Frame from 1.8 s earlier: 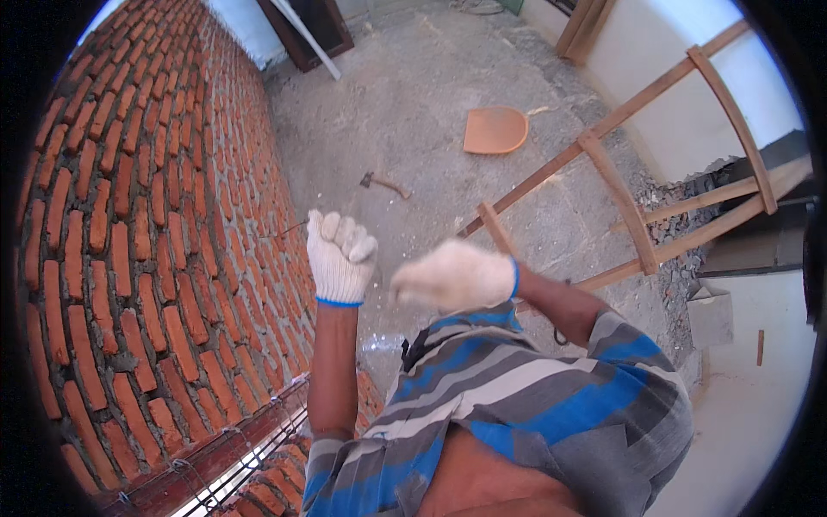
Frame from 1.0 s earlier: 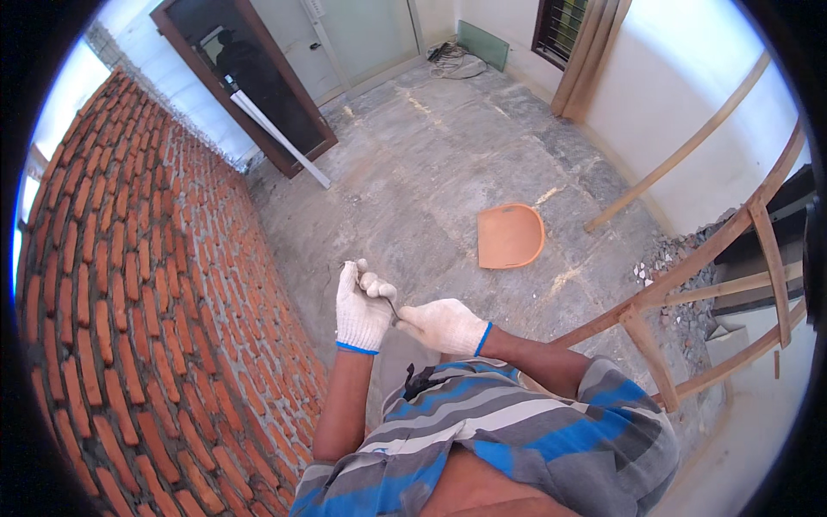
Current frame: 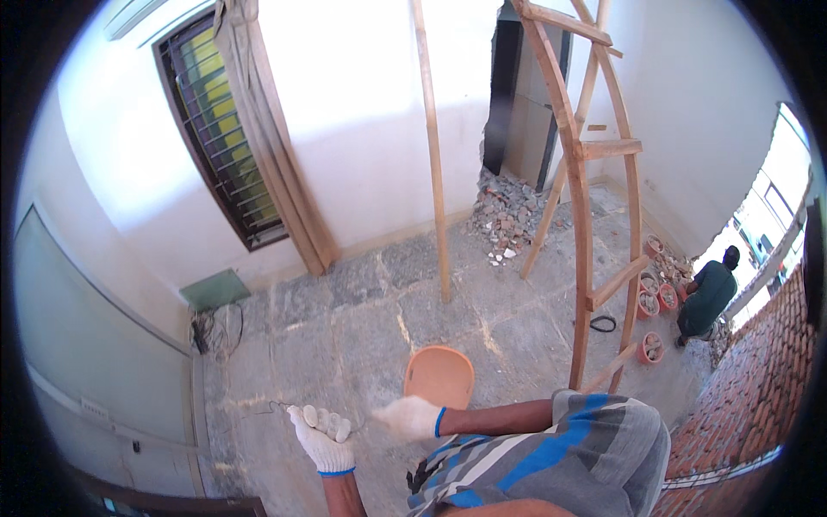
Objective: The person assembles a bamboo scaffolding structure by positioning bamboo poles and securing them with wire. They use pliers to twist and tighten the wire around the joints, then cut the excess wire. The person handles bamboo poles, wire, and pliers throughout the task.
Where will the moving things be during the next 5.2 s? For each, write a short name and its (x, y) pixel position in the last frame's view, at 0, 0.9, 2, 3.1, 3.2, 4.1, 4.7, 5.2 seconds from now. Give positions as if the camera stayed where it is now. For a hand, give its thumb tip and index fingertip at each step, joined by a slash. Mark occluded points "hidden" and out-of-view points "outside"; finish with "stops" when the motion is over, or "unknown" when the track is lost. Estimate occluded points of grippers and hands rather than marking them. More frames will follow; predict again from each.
thin dark tie wire: (323, 421) (309, 288) hidden (439, 184) (433, 189) (460, 212) (493, 254) (466, 260)
long bamboo pole: (432, 136) (432, 136) (432, 136) (420, 101) (422, 101) (483, 75) (517, 86) (472, 167)
left hand: (286, 407)/(311, 426) (257, 262)/(260, 264) (361, 187)/(359, 192) (429, 151)/(432, 147) (428, 140)/(429, 135) (482, 130)/(488, 132) (513, 137)/(516, 135) (503, 117)/(509, 125)
right hand: (381, 427)/(383, 419) (312, 290)/(313, 305) (395, 314)/(403, 316) (442, 182)/(437, 185) (442, 183)/(439, 186) (455, 213)/(455, 215) (484, 252)/(481, 255) (467, 256)/(468, 262)

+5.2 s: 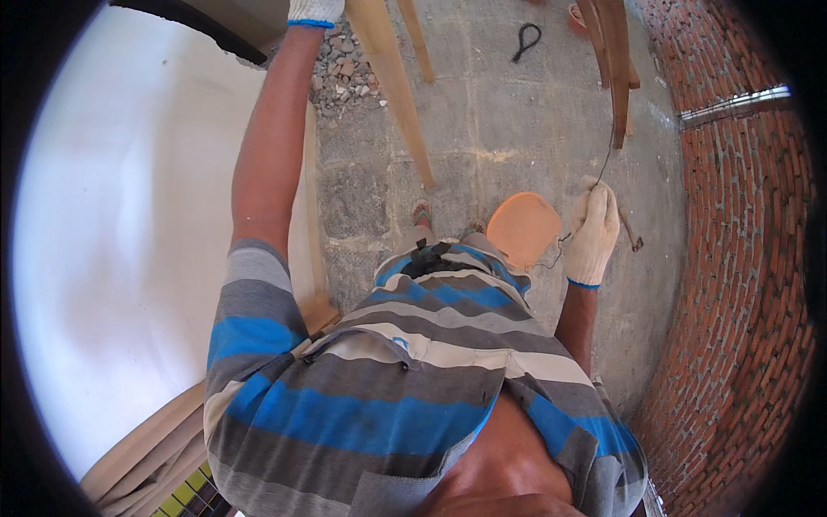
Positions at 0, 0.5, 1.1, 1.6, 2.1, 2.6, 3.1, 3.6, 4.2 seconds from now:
thin dark tie wire: (593, 189) (611, 181) (578, 153) (548, 134) (530, 136) (492, 118) (511, 70) (500, 54) (445, 61)
long bamboo pole: (381, 52) (378, 19) outside hidden outside (386, 1) outside outside hidden
right hand: (599, 188)/(583, 182) (617, 179)/(601, 171) (578, 160)/(572, 154) (552, 137)/(538, 136) (530, 141)/(521, 141) (493, 111)/(494, 112) (498, 68)/(497, 73) (481, 49)/(476, 52) (464, 34)/(458, 38)

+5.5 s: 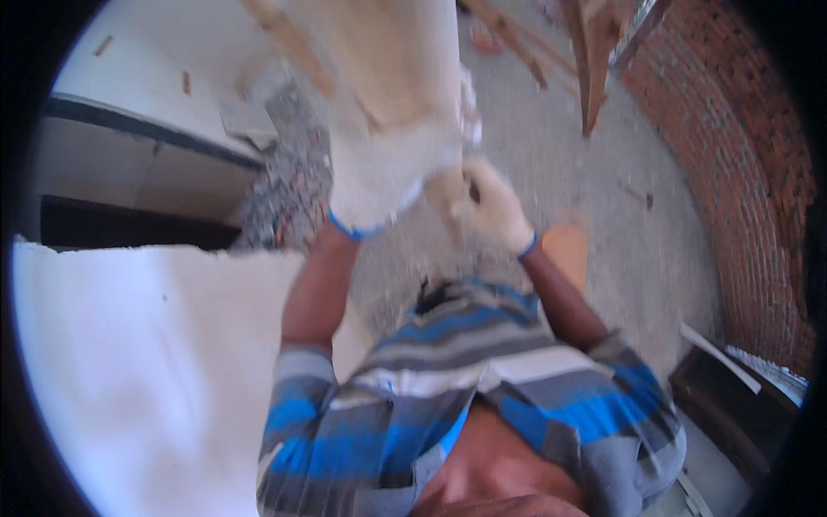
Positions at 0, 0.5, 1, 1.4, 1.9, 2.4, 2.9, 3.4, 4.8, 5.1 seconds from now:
thin dark tie wire: hidden (528, 120) (533, 144) (500, 204) (425, 307) (433, 343) (446, 255) (417, 231) hidden hidden
left hand: (467, 128)/(449, 84) (438, 107)/(378, 34) (453, 164)/(342, 100) (428, 205)/(441, 176) (272, 264)/(299, 224) (151, 263)/(178, 191) (108, 202)/(142, 96) (112, 76)/(139, 38) unknown
right hand: (451, 207)/(455, 170) (527, 135)/(513, 124) (506, 157)/(486, 131) (469, 232)/(449, 203) (461, 301)/(446, 288) (464, 337)/(443, 318) (496, 290)/(469, 269) (496, 315)/(447, 280) unknown

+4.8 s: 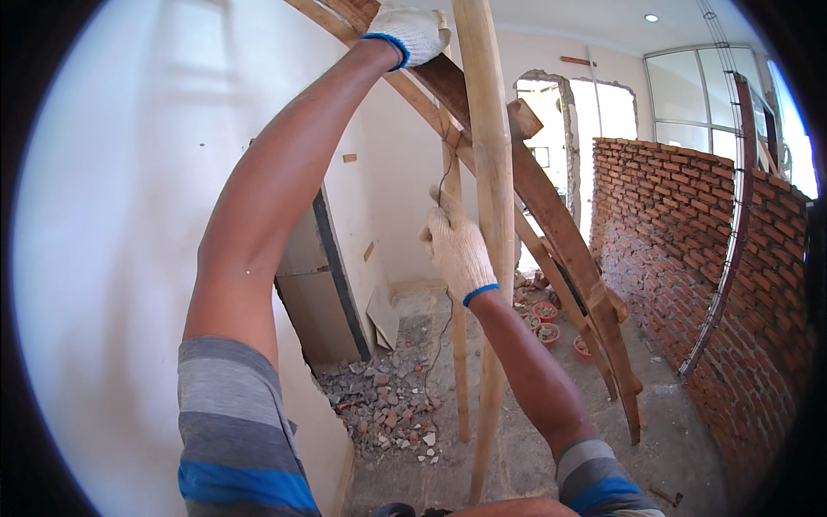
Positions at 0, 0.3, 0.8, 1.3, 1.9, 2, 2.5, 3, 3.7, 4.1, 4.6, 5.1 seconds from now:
thin dark tie wire: (441, 194) (451, 183) (425, 194) (442, 181) (439, 191) (443, 194) (469, 199) (507, 109) (495, 81) (501, 97) (511, 77) (508, 97)
left hand: (440, 32)/(428, 30) (456, 29)/(444, 20) (451, 21)/(434, 27) (446, 32)/(442, 40) (459, 56)/(448, 56) (473, 66)/(451, 57) (490, 86)/(454, 68) (486, 84)/(459, 68) (484, 96)/(459, 85) (459, 96)/(471, 75) (441, 105)/(449, 90) (410, 87)/(408, 82)
right hand: (436, 217)/(435, 195) (442, 204)/(443, 180) (431, 233)/(429, 211) (440, 208)/(438, 195) (437, 238)/(430, 226) (439, 243)/(431, 231) (472, 242)/(472, 224) (553, 96)/(555, 87) (513, 74)/(512, 64) (509, 84)/(498, 72) (510, 103)/(499, 87) (513, 109)/(504, 87)

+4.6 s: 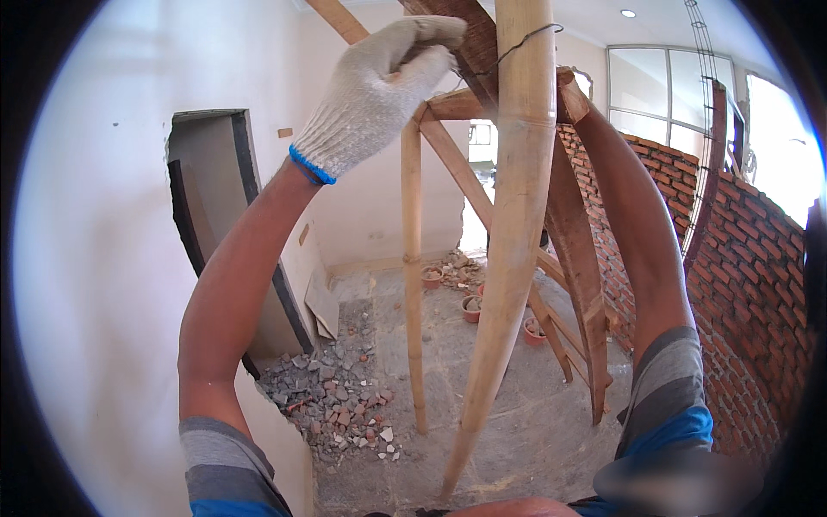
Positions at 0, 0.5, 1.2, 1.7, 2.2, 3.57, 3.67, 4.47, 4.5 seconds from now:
thin dark tie wire: (523, 40) (514, 63) (450, 71) (465, 55) (494, 63) (506, 44) (501, 43) (468, 39) (466, 38)
left hand: (442, 55)/(452, 37) (391, 28)/(384, 25) outside (440, 9)/(444, 52) (392, 91)/(424, 125) (417, 135)/(445, 162) (414, 140)/(444, 175) (403, 124)/(429, 157) (400, 123)/(429, 152)
right hand: (503, 72)/(488, 53) (506, 80)/(497, 52) (480, 23)/(471, 20) (485, 29)/(478, 25) (551, 30)/(551, 17) (563, 10)/(564, 6) (543, 18)/(542, 7) (481, 77)/(467, 68) (477, 79)/(463, 69)

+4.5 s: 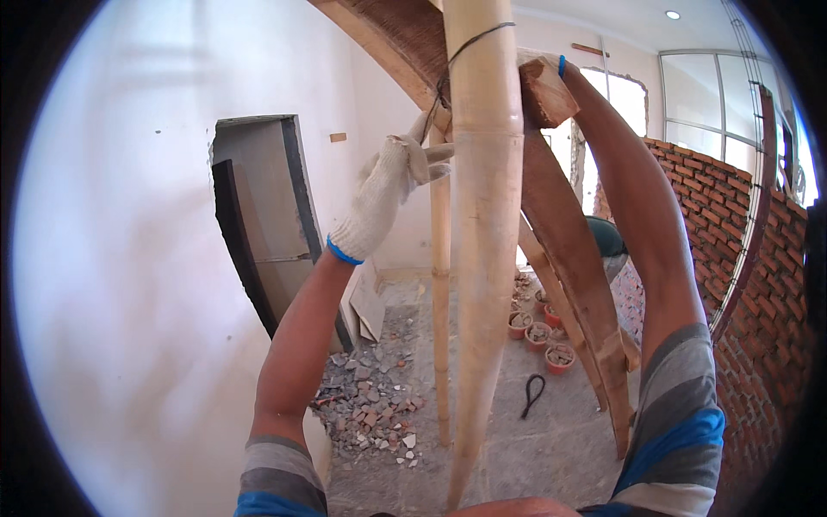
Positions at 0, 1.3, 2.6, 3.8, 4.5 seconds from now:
thin dark tie wire: (468, 43) (406, 41) (414, 45) (454, 81) (462, 94)
left hand: (391, 138)/(426, 167) (386, 138)/(410, 130) (381, 135)/(411, 136) (409, 149)/(436, 180) (408, 154)/(416, 213)
right hand: (493, 86)/(481, 76) (429, 74)/(431, 90) (447, 63)/(432, 68) (459, 223)/(449, 208) (459, 198)/(455, 197)

